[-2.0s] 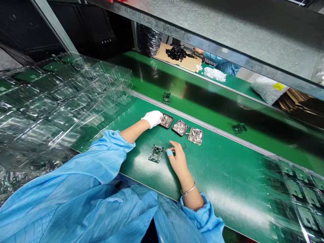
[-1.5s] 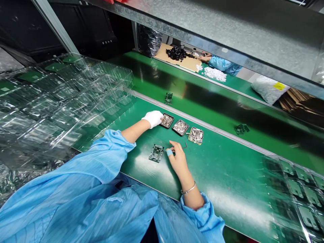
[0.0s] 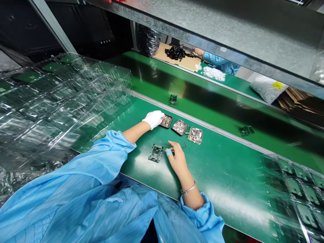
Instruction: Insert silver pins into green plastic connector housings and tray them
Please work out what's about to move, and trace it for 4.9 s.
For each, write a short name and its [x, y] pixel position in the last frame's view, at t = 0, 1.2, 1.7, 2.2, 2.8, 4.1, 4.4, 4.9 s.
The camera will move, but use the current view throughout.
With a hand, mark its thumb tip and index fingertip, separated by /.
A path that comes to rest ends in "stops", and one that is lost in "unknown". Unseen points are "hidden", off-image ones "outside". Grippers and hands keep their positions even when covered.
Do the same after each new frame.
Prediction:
right hand: [168, 150]/[167, 142] [169, 151]/[167, 147] [167, 151]/[168, 148] [167, 155]/[167, 152] [174, 148]/[174, 150] [168, 154]/[166, 155] stops

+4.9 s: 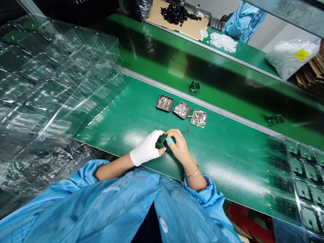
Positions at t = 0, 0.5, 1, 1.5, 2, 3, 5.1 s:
left hand: [164, 147]/[165, 134] [166, 148]/[167, 135] [161, 140]/[167, 133] [163, 140]/[166, 132] [161, 138]/[162, 136] [155, 131]/[157, 131] unknown
right hand: [168, 139]/[167, 140] [170, 139]/[168, 139] [169, 138]/[167, 139] [170, 138]/[168, 137] [168, 143]/[163, 136] [186, 113]/[182, 112] [161, 141]/[164, 141]

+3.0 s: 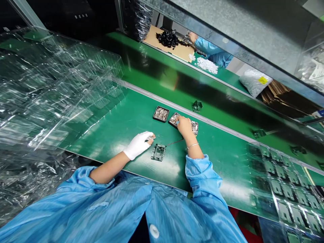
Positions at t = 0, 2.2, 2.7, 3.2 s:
green plastic connector housing: [158, 153] [158, 153] [157, 150] [156, 146]
right hand: [181, 123]/[176, 122] [160, 149]/[164, 148] [164, 156]/[166, 149] [165, 146]/[165, 146]

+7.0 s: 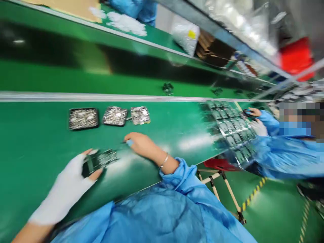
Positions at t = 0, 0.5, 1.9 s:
green plastic connector housing: [99, 161] [106, 159] [105, 159]
right hand: [129, 143]/[123, 143] [129, 149]/[122, 151] [124, 149]/[122, 149]

